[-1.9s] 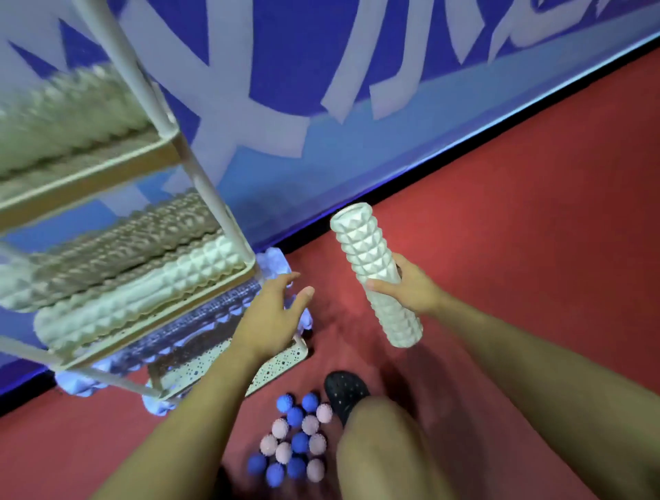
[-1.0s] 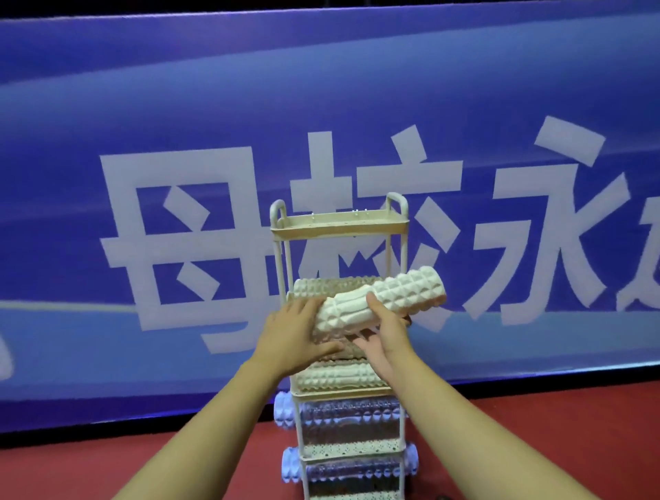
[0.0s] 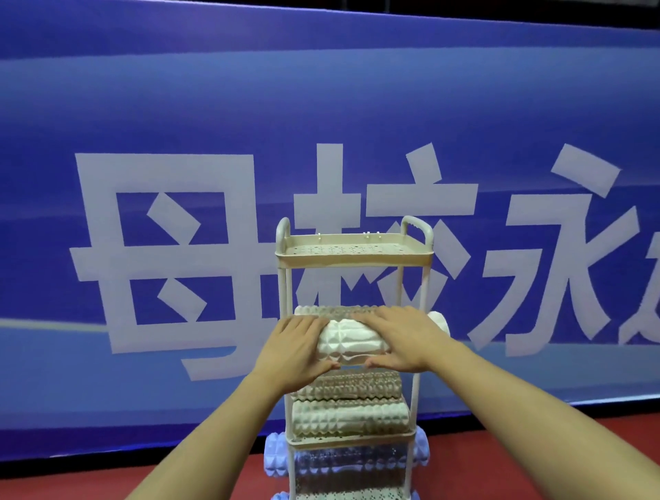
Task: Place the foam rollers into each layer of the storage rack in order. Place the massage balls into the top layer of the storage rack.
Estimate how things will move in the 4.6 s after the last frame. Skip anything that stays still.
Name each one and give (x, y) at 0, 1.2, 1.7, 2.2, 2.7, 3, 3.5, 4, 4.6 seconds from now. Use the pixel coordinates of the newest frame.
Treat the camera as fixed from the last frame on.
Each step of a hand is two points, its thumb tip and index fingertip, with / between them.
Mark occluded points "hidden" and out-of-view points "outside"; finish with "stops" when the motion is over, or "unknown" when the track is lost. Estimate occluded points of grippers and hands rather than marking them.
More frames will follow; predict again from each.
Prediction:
white foam roller: (366, 336) (354, 338) stops
left hand: (342, 362)/(328, 321) (290, 318)/(287, 330) (289, 320)/(287, 328) (317, 369)/(307, 349) outside outside outside outside outside
right hand: (363, 361)/(353, 312) (358, 346)/(356, 320) (350, 341)/(352, 320) (350, 362)/(347, 346) outside outside outside outside outside

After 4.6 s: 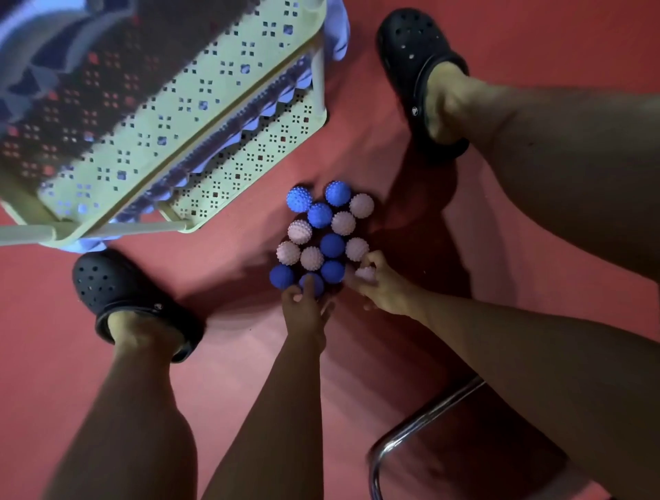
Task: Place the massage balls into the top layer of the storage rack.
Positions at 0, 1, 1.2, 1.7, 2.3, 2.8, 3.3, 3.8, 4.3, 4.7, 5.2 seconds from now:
blue spiky massage ball: (311, 283) hidden hidden (306, 328) hidden hidden hidden hidden hidden hidden hidden
blue spiky massage ball: (282, 276) (283, 275) (279, 283) (291, 298) hidden hidden hidden hidden hidden hidden hidden
pink spiky massage ball: (365, 275) (375, 284) (374, 276) (375, 291) hidden hidden hidden hidden hidden hidden hidden
left hand: (313, 278)/(311, 286) (303, 275)/(273, 257) (298, 276)/(277, 281) (277, 286)/(309, 293) unknown
right hand: (346, 280)/(360, 269) (352, 258)/(364, 222) (348, 255)/(358, 223) (360, 258)/(354, 270) unknown

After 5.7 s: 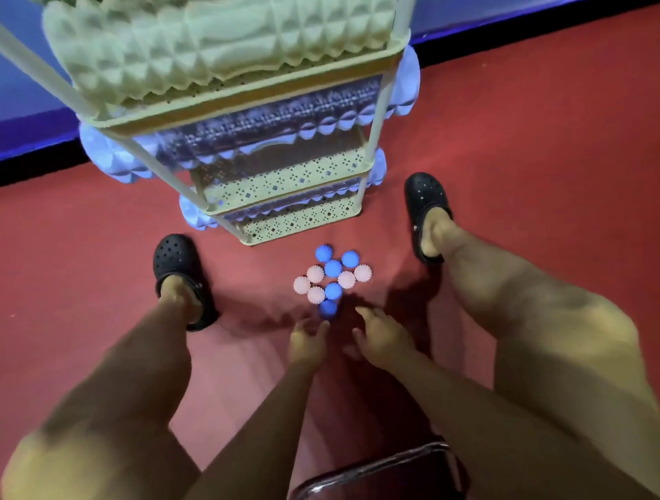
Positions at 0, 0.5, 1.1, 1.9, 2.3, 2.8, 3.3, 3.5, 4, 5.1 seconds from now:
blue spiky massage ball: (328, 308) (328, 308) (316, 320) (291, 299) outside hidden hidden hidden hidden hidden
left hand: (328, 328)/(316, 326) (334, 303)/(329, 312) (322, 315)/(322, 320) (286, 273)/(300, 301) unknown
right hand: (354, 329)/(358, 305) (343, 307)/(344, 286) (330, 296)/(331, 277) (327, 273)/(327, 284) unknown

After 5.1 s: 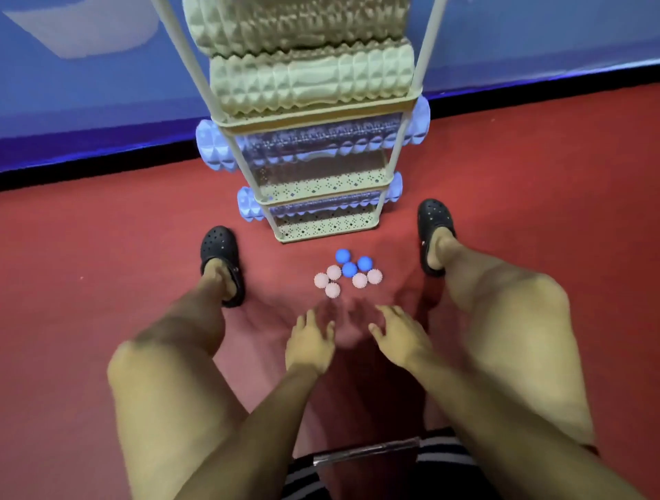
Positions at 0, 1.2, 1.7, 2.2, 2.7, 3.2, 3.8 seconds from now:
pink spiky massage ball: (332, 290) (332, 290) (331, 300) (327, 304) (325, 305) (323, 305) (325, 257)
pink spiky massage ball: (321, 279) (321, 279) (321, 279) (321, 279) (322, 279) (322, 289) (319, 239)
pink spiky massage ball: (359, 279) (359, 280) (358, 285) (362, 293) (374, 298) (370, 298) (362, 259)
pink spiky massage ball: (374, 276) (374, 276) (374, 276) (374, 276) (374, 276) (372, 278) (367, 236)
left hand: (331, 322)/(315, 314) (338, 288)/(334, 296) (336, 306)/(340, 298) (327, 288)/(331, 295) (326, 280)/(317, 266) (324, 279)/(332, 289) (319, 228)/(331, 240)
right hand: (371, 324)/(377, 304) (354, 283)/(362, 269) (351, 282)/(362, 280) (363, 288)/(361, 288) (370, 280)/(388, 277) (364, 274)/(372, 275) (370, 228)/(358, 235)

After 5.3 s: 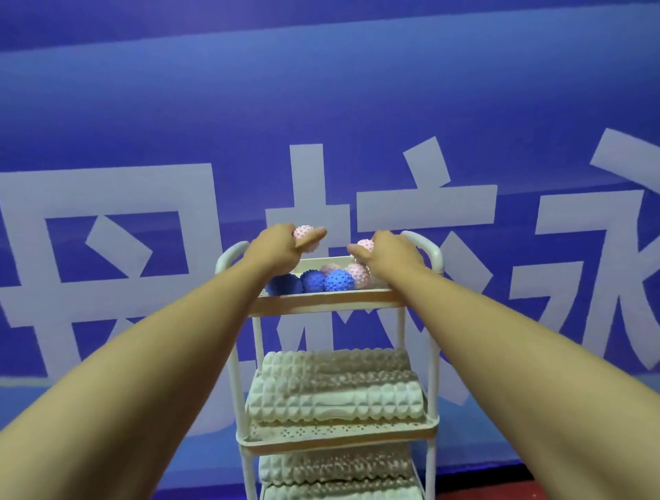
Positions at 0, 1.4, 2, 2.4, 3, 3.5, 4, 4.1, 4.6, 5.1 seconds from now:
left hand: (312, 241)/(294, 243) (302, 264)/(296, 247) outside outside outside outside outside outside outside outside
right hand: (350, 249)/(373, 251) (334, 269)/(336, 253) outside outside outside outside outside outside outside outside

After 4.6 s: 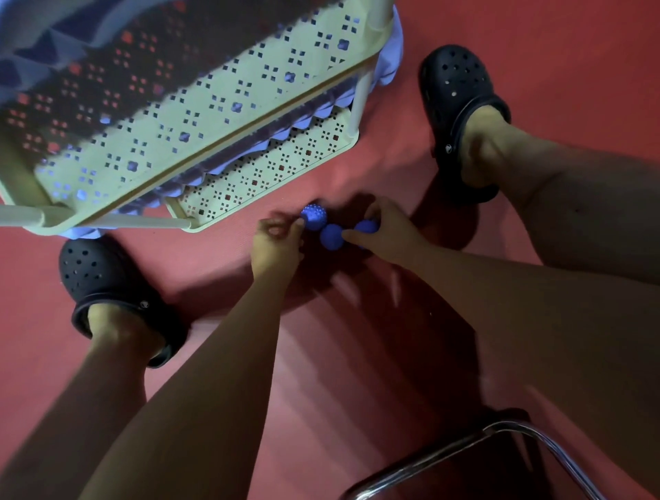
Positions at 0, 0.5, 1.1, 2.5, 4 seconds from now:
blue spiky massage ball: (313, 216) (316, 216) (290, 235) hidden hidden
blue spiky massage ball: (366, 228) (369, 252) (361, 270) hidden hidden
blue spiky massage ball: (331, 237) (331, 237) (342, 246) hidden hidden
left hand: (303, 220)/(292, 226) (320, 222)/(306, 194) (283, 221)/(300, 238) unknown
right hand: (346, 235)/(368, 220) (354, 237)/(353, 209) (334, 245)/(336, 237) unknown

